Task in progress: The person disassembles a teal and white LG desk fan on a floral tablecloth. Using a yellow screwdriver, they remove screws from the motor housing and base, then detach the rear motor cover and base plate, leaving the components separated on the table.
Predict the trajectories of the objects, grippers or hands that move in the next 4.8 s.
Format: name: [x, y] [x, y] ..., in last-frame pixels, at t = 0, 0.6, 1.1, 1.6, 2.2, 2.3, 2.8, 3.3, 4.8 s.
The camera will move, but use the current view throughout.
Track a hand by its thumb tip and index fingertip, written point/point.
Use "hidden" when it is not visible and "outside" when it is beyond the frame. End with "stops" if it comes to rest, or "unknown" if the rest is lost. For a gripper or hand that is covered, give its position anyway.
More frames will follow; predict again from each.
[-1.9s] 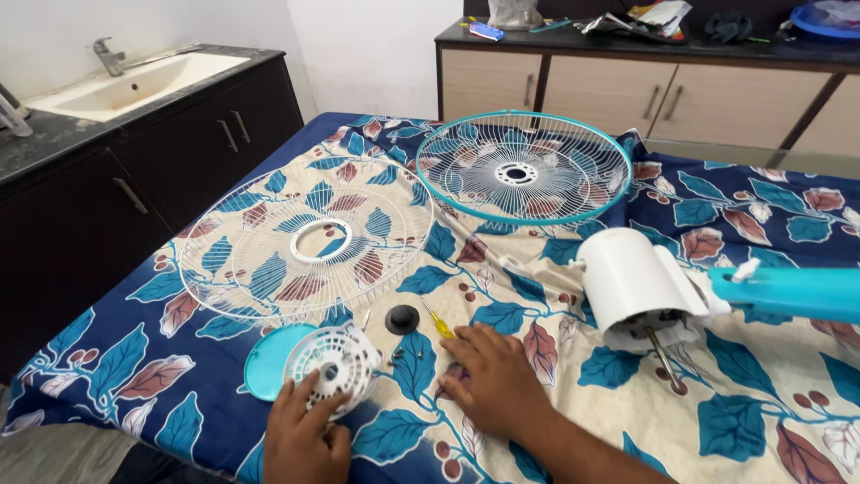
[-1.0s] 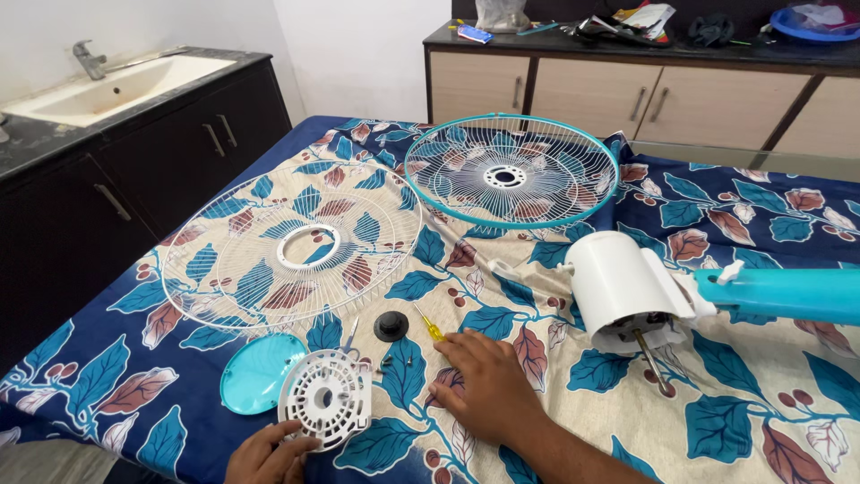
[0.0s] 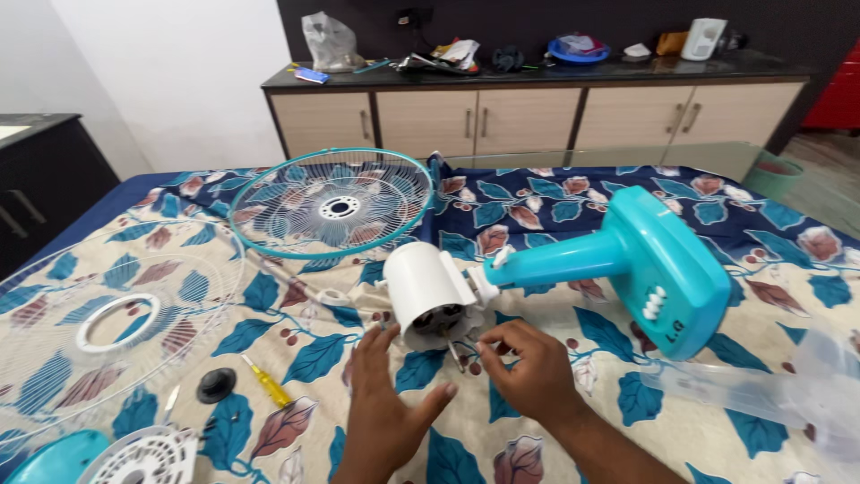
white fan motor housing: [429, 292] [420, 277] [416, 275] [418, 274] [416, 275] [416, 276] [417, 275] [419, 279] [420, 287]
teal LG fan base and stand: [632, 258] [614, 245] [614, 246] [610, 245] [616, 247] [615, 247] [614, 248] [617, 252] [624, 254]
left hand: [446, 388]/[389, 329] [466, 358]/[397, 295] [439, 357]/[391, 293] [437, 357]/[392, 292] [436, 360]/[392, 293] [436, 360]/[392, 294] [435, 361]/[391, 296] [436, 363]/[392, 298] [438, 368]/[394, 302]
right hand: [483, 348]/[485, 341] [478, 265]/[503, 250] [514, 252]/[493, 250] [502, 241]/[503, 235] [497, 266]/[496, 253] [501, 261]/[489, 248] [474, 283]/[490, 267] [511, 265]/[485, 260] [494, 272]/[484, 270]

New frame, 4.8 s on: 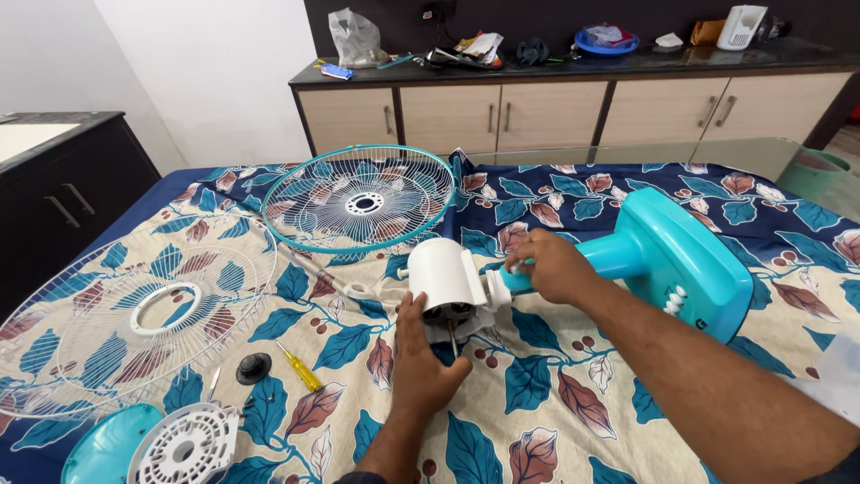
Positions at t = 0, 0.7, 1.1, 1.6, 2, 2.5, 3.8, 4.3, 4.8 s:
yellow screwdriver: [301, 368] [301, 368] [301, 368] [301, 368] [301, 368] [301, 368] [297, 375] [335, 357] [549, 355]
white wing knob bolt: [521, 263] [529, 265] [488, 353] [493, 368] [445, 405] [307, 450] hidden hidden hidden
left hand: [461, 359]/[420, 294] [461, 361]/[422, 295] [458, 357]/[418, 293] [454, 353]/[414, 314] [439, 414]/[436, 399] [303, 465]/[298, 440] [336, 398]/[313, 374] [343, 376]/[339, 363] [461, 363]/[444, 359]
right hand: [518, 270]/[509, 268] [542, 248]/[532, 252] [520, 308]/[508, 299] [499, 379]/[501, 362] [455, 414]/[449, 396] [329, 456]/[314, 439] [454, 467]/[453, 453] [472, 447]/[454, 394] [528, 365]/[539, 344]

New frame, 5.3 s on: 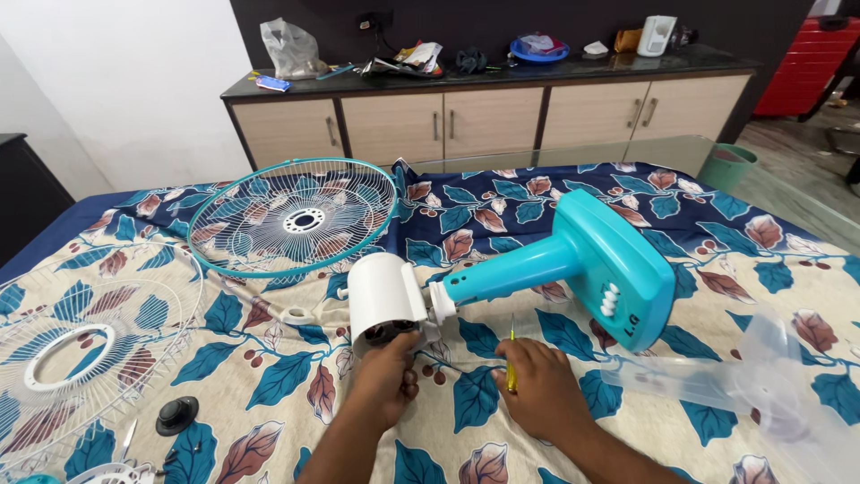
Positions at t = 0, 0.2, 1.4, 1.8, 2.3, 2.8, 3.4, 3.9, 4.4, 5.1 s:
yellow screwdriver: [511, 367] [512, 371] [520, 379] [478, 351] [456, 335] [457, 328] [447, 335] [432, 356] stops
white fan motor housing: [386, 298] [389, 298] [356, 424] [348, 428] [347, 394] [345, 383] [344, 388] [341, 396] stops
teal LG fan base and stand: [582, 261] [581, 261] [586, 312] [581, 303] stops
left hand: [412, 332]/[412, 349] [420, 337]/[422, 346] [404, 478]/outside [388, 467]/[351, 477] [426, 418]/[405, 368] [423, 414]/[407, 368] [426, 410]/[409, 361] [439, 342]/[449, 322] [457, 354]/[440, 340] [450, 361]/[438, 347]
right hand: [495, 376]/[501, 351] [495, 377]/[502, 354] [493, 382]/[511, 329] [456, 363]/[494, 299] [443, 362]/[460, 289] [446, 352]/[458, 313] [441, 361]/[450, 329] [443, 369]/[434, 355] [442, 381]/[454, 372] [450, 388]/[438, 371]

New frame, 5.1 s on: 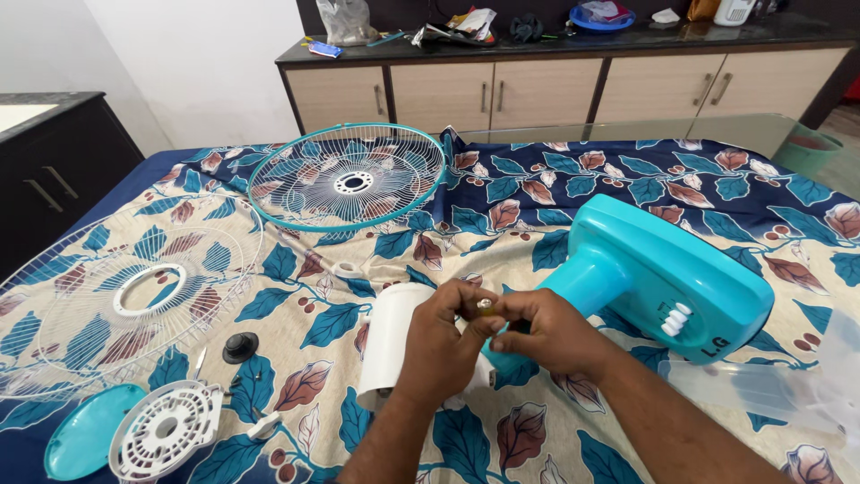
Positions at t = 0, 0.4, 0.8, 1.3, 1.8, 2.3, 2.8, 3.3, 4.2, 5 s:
left hand: [499, 318]/[488, 304] [501, 322]/[487, 295] [514, 327]/[475, 315] [501, 326]/[487, 309] [506, 336]/[487, 312] [498, 334]/[481, 308] [482, 320]/[483, 294] [479, 316]/[483, 298] [490, 323]/[486, 302] [488, 328]/[485, 310]
right hand: [494, 346]/[484, 330] [489, 326]/[480, 321] [488, 332]/[489, 326] [488, 338]/[490, 326] [486, 338]/[483, 329] [483, 341]/[477, 326] [485, 337]/[475, 329] [483, 330]/[473, 323] [487, 333]/[476, 328] [488, 337]/[480, 328]

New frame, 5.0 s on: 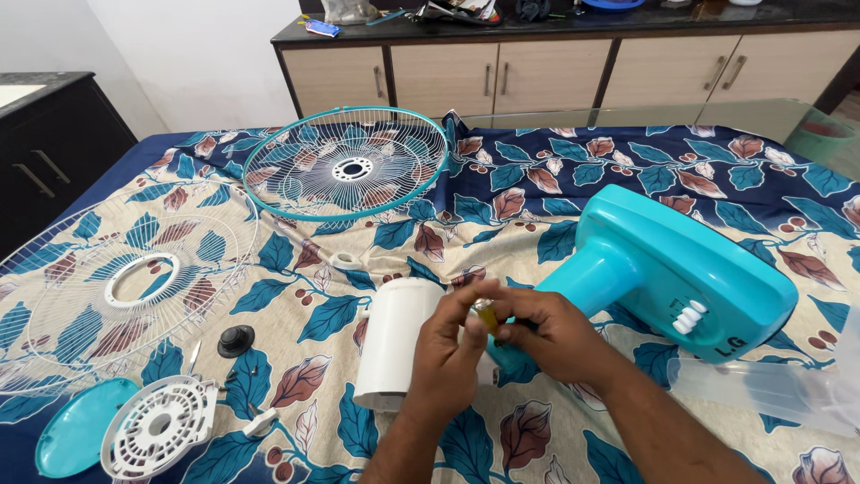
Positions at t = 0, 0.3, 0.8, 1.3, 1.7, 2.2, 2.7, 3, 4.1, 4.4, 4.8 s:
yellow screwdriver: [486, 316] [485, 327] [488, 309] [481, 312] [492, 318] [503, 315] [565, 269] [582, 285] [497, 335] [545, 328] [526, 390]
left hand: [494, 329]/[491, 307] [510, 339]/[485, 307] [492, 324]/[486, 297] [480, 315]/[489, 293] [490, 321]/[498, 305] [480, 316]/[478, 284] [524, 401]/[530, 411] [514, 394]/[514, 362] [506, 390]/[515, 352] [507, 390]/[507, 351] [526, 416]/[543, 412]
right hand: [493, 335]/[484, 326] [486, 341]/[487, 328] [487, 331]/[477, 307] [492, 328]/[475, 310] [497, 335]/[479, 316] [492, 336]/[488, 327] [553, 285]/[544, 276] [559, 294]/[552, 291] [492, 341]/[494, 323] [520, 343]/[527, 335] [511, 403]/[519, 398]

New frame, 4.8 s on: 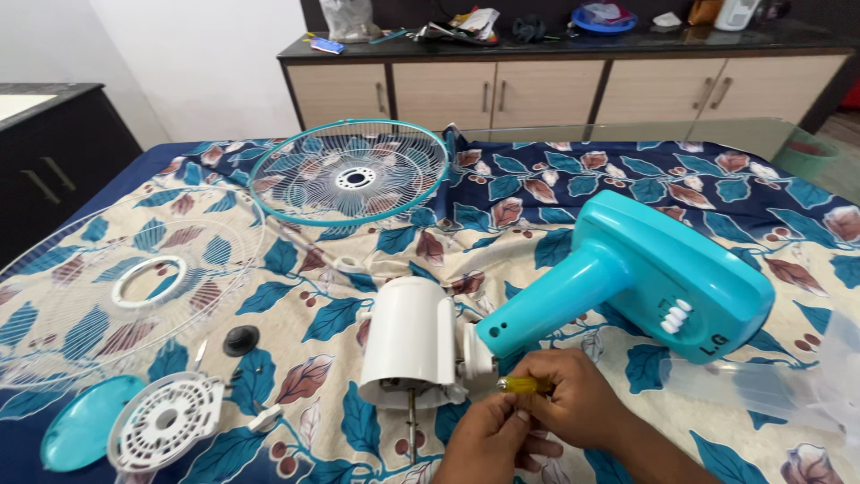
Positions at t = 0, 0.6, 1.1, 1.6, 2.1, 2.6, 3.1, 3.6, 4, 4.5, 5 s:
yellow screwdriver: [523, 384] [339, 379] [308, 369] [306, 385] stops
white fan motor housing: [408, 337] [408, 337] [408, 337] [408, 337] [408, 337] [406, 341] [403, 337] [410, 320] [408, 276] stops
teal LG fan base and stand: [633, 274] [633, 274] [633, 274] [633, 274] [633, 274] [623, 274] [667, 270] [660, 270] [650, 272] stops
long dark screw: hidden [246, 401] hidden hidden hidden [235, 416] stops
left hand: [522, 413]/[539, 409] [259, 408]/[238, 383] [252, 431]/[239, 413] [252, 436]/[233, 405] [302, 424]/[273, 391] [455, 418]/[358, 321] [422, 399]/[375, 326] [421, 365]/[368, 308] [409, 319]/[376, 266] [484, 358]/[488, 345] [476, 369]/[470, 363]
right hand: [508, 396]/[516, 393] [349, 440]/[341, 427] [277, 462]/[294, 380] [277, 471]/[284, 407] outside/[301, 468] [558, 311]/[561, 317] [582, 284]/[571, 283] [572, 297]/[559, 288] [574, 289]/[554, 283] [551, 302]/[568, 304] [498, 359]/[508, 347]

